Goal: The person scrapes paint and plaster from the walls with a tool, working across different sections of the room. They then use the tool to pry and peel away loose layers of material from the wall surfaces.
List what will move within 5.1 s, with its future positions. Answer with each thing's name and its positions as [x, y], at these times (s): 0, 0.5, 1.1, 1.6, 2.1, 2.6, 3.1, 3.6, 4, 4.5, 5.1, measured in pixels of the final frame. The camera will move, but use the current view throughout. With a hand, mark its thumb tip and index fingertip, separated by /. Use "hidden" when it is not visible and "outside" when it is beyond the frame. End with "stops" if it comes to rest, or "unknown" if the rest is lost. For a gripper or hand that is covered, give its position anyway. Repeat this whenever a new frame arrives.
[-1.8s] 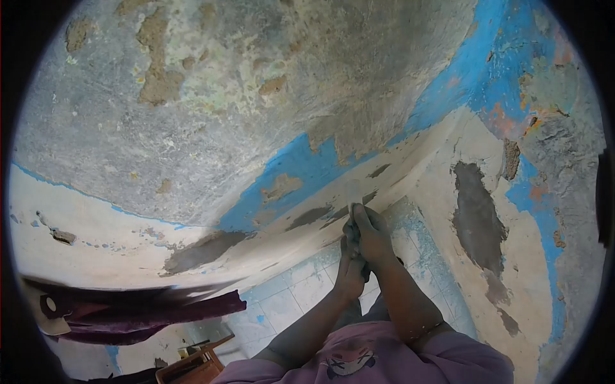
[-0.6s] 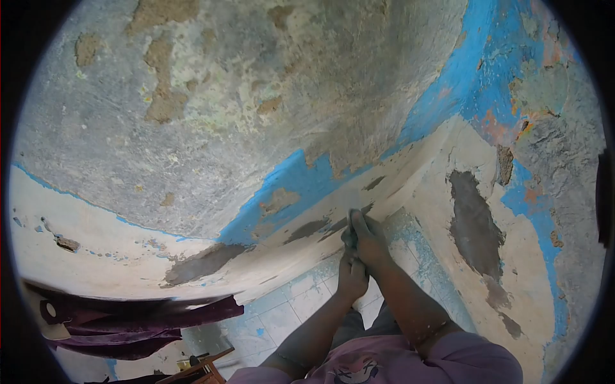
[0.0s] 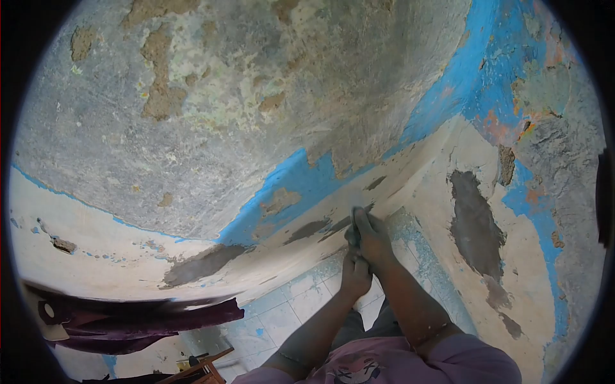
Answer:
metal paint scraper with green handle: [356, 214] [357, 192] [347, 207] [350, 207] [353, 213] [352, 201] [350, 194] [358, 200] [352, 194] [359, 207] [376, 236]
left hand: [365, 252]/[372, 255] [363, 242]/[370, 241] [356, 251]/[361, 252] [356, 248]/[363, 253] [368, 264]/[363, 259] [364, 250]/[364, 253] [355, 239]/[362, 250] [362, 243]/[368, 246] [357, 237]/[366, 242] [358, 235]/[372, 244] [373, 274]/[373, 246]
right hand: [359, 205]/[351, 222] [359, 187]/[351, 206] [347, 201]/[343, 220] [350, 202]/[343, 222] [353, 205]/[346, 226] [353, 197]/[346, 216] [350, 195]/[345, 212] [361, 191]/[349, 213] [357, 193]/[351, 212] [362, 195]/[356, 213] [375, 270]/[376, 243]

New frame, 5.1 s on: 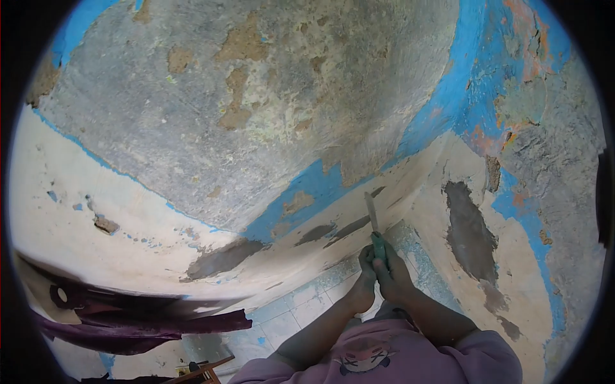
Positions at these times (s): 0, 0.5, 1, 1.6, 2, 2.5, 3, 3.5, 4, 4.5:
metal paint scraper with green handle: [376, 233] [365, 229] [357, 215] [356, 214] [351, 200] [360, 217] [354, 198] [359, 216] [356, 213] [355, 211]
left hand: [374, 265]/[374, 243] [367, 223]/[378, 230] [359, 209]/[367, 224] [359, 207]/[368, 223] [354, 198]/[363, 211] [363, 208]/[369, 224] [358, 193]/[369, 208] [363, 209]/[370, 225] stops
right hand: [376, 260]/[376, 239] [379, 238]/[366, 238] [368, 231]/[361, 235] [365, 229]/[356, 230] [361, 221]/[352, 216] [366, 232]/[361, 232] [360, 224]/[355, 223] [368, 232]/[364, 236] stops

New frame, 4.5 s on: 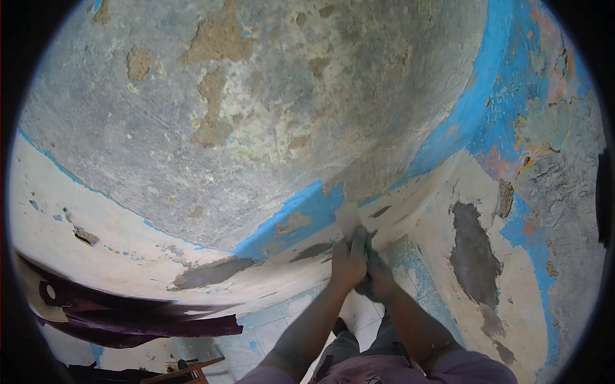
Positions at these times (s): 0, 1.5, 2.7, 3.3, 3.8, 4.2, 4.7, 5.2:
metal paint scraper with green handle: [357, 233] [362, 239] [360, 222] [359, 212] [361, 232] stops
left hand: [361, 229]/[369, 246] [363, 231]/[371, 246] [362, 219]/[370, 234] [361, 208]/[372, 230] [364, 226]/[372, 246] [363, 221]/[373, 241] [366, 228]/[374, 244] [366, 226]/[374, 245]
right hand: [367, 252]/[362, 260] [368, 257]/[364, 261] [366, 247]/[361, 248] [366, 240]/[360, 242] [369, 254]/[363, 261] [369, 248]/[363, 255] [370, 255]/[364, 260] [373, 249]/[366, 257]

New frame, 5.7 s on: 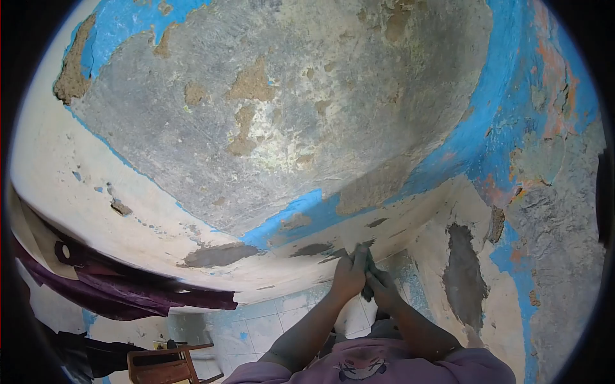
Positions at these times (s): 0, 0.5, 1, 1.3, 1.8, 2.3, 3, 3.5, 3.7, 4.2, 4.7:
metal paint scraper with green handle: [359, 252] [360, 240] [355, 238] [354, 236] [354, 236] [356, 234] [356, 233] [358, 239] [357, 233] stops
left hand: [365, 249]/[369, 259] [365, 241]/[376, 246] [358, 233]/[366, 245] [359, 232]/[362, 247] [361, 232]/[362, 247] [362, 229]/[366, 244] [361, 228]/[365, 245] [363, 231]/[368, 248] [363, 228]/[367, 246] [362, 228]/[367, 242] [363, 233]/[363, 250]
right hand: [367, 273]/[361, 280] [374, 253]/[360, 272] [360, 251]/[352, 261] [359, 253]/[350, 265] [359, 255]/[351, 267] [362, 254]/[354, 268] [359, 255]/[353, 261] [361, 259]/[354, 272] [361, 255]/[354, 263] [361, 250]/[351, 259] [364, 256]/[354, 262]

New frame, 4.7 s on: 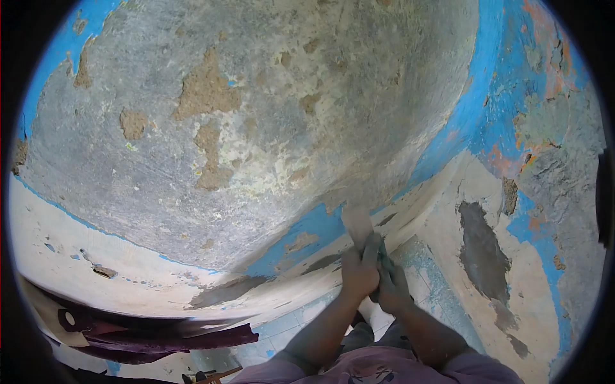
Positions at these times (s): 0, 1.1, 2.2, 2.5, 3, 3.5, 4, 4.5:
metal paint scraper with green handle: [368, 240] [367, 240] [360, 263] [353, 266] [342, 254] stops
left hand: [378, 239]/[381, 256] [375, 230]/[384, 247] [371, 268]/[377, 266] [356, 288]/[364, 274] [335, 278]/[343, 268] [335, 281]/[348, 283] [338, 278]/[350, 285] [339, 276]/[352, 283]
right hand: [383, 263]/[373, 270] [377, 256]/[363, 265] [399, 272]/[392, 267] [350, 278]/[361, 247] [336, 265]/[349, 239] [338, 260]/[348, 238] stops

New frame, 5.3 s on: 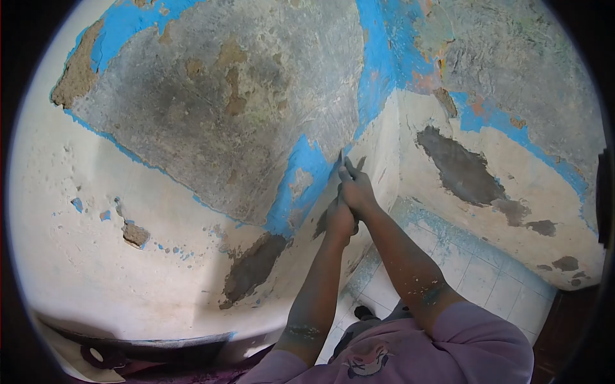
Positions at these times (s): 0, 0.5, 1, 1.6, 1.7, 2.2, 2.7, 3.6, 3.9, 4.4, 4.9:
metal paint scraper with green handle: [342, 174] [338, 189] [343, 169] [341, 172] [338, 174] [343, 174] [359, 191] [348, 170] stops
left hand: [341, 194]/[355, 203] [341, 208]/[348, 205] [346, 191]/[356, 195] [354, 195]/[362, 205] [348, 193]/[362, 199] [353, 189]/[366, 194] [372, 200]/[365, 197] [365, 184]/[365, 182] [365, 182]/[365, 181] [362, 184]/[371, 185] [361, 188]/[375, 190]
right hand: [339, 173]/[342, 168] [335, 185]/[338, 175] [341, 164]/[344, 157] [339, 169]/[342, 161] [338, 168]/[343, 154] [342, 170]/[343, 161] [357, 178]/[351, 185] [340, 157]/[340, 174] stops

